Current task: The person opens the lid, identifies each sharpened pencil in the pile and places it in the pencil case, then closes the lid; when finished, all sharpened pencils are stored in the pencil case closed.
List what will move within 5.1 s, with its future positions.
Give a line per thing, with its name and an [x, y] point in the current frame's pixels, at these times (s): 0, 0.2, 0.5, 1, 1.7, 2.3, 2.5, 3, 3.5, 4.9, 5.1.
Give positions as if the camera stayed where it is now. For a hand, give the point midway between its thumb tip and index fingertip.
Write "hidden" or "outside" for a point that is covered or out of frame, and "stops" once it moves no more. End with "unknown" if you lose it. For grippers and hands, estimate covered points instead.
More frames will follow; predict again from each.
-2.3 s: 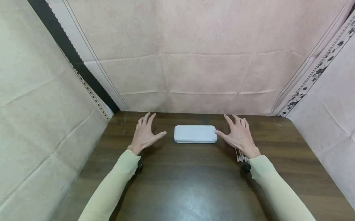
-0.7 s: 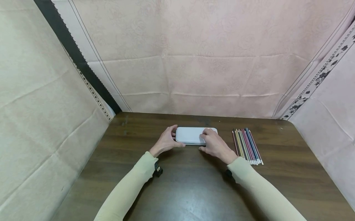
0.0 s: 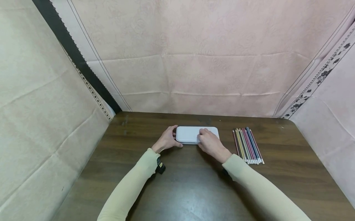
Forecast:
right hand: [198, 141] [198, 141] [198, 142] [198, 141] [201, 132] [209, 116] [211, 114] [209, 115] [213, 115] [247, 135] [248, 138]

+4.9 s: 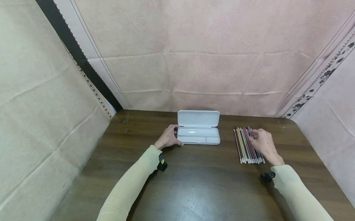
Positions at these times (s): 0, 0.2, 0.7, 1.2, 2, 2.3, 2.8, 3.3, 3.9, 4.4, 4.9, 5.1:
reddish-pink pencil: [258, 145] [258, 145] [258, 145] [259, 146] [263, 146] [263, 145] [255, 140] [242, 134] [223, 132] [211, 131] [203, 132] [202, 133]
right hand: [248, 135] [249, 138] [254, 142] [256, 142] [260, 145] [260, 144] [252, 139] [241, 135] [224, 133] [211, 131] [202, 132] [200, 132]

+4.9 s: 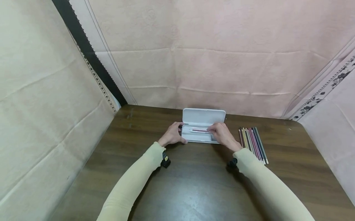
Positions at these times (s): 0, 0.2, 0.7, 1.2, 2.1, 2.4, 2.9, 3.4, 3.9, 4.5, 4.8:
right hand: [207, 131] [205, 131] [202, 132] [203, 132] [202, 132] [205, 130] [217, 127] [235, 130] [250, 138] [257, 147] [258, 148]

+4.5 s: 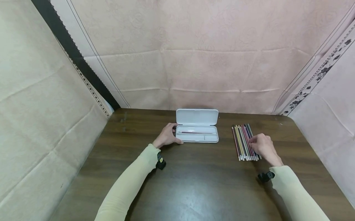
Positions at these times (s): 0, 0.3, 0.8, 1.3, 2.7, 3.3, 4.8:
dark purple pencil: [251, 142] [251, 142] [252, 143] [251, 142] [227, 134] [207, 131] [197, 131]
right hand: [249, 144] [251, 144] [251, 144] [251, 145] [228, 136] [208, 132] [199, 131]

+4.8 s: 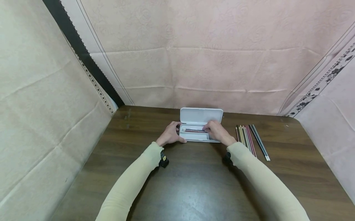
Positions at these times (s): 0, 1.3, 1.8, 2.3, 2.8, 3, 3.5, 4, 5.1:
light teal pencil: [250, 143] [250, 143] [250, 143] [250, 143] [249, 143] [250, 143] [250, 143] [250, 143] [239, 131]
right hand: [203, 131] [230, 130] [243, 139] [247, 146] [249, 147] [250, 147] [253, 150] [251, 150] [240, 137]

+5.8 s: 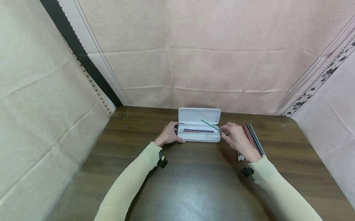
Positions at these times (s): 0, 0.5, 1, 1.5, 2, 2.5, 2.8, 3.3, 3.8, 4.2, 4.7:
light teal pencil: [217, 129] [206, 129] [201, 129] stops
right hand: [220, 131] [208, 130] [203, 129] [202, 129] [202, 130] [201, 130] [204, 128] [217, 129] [231, 135] [240, 144] [244, 147]

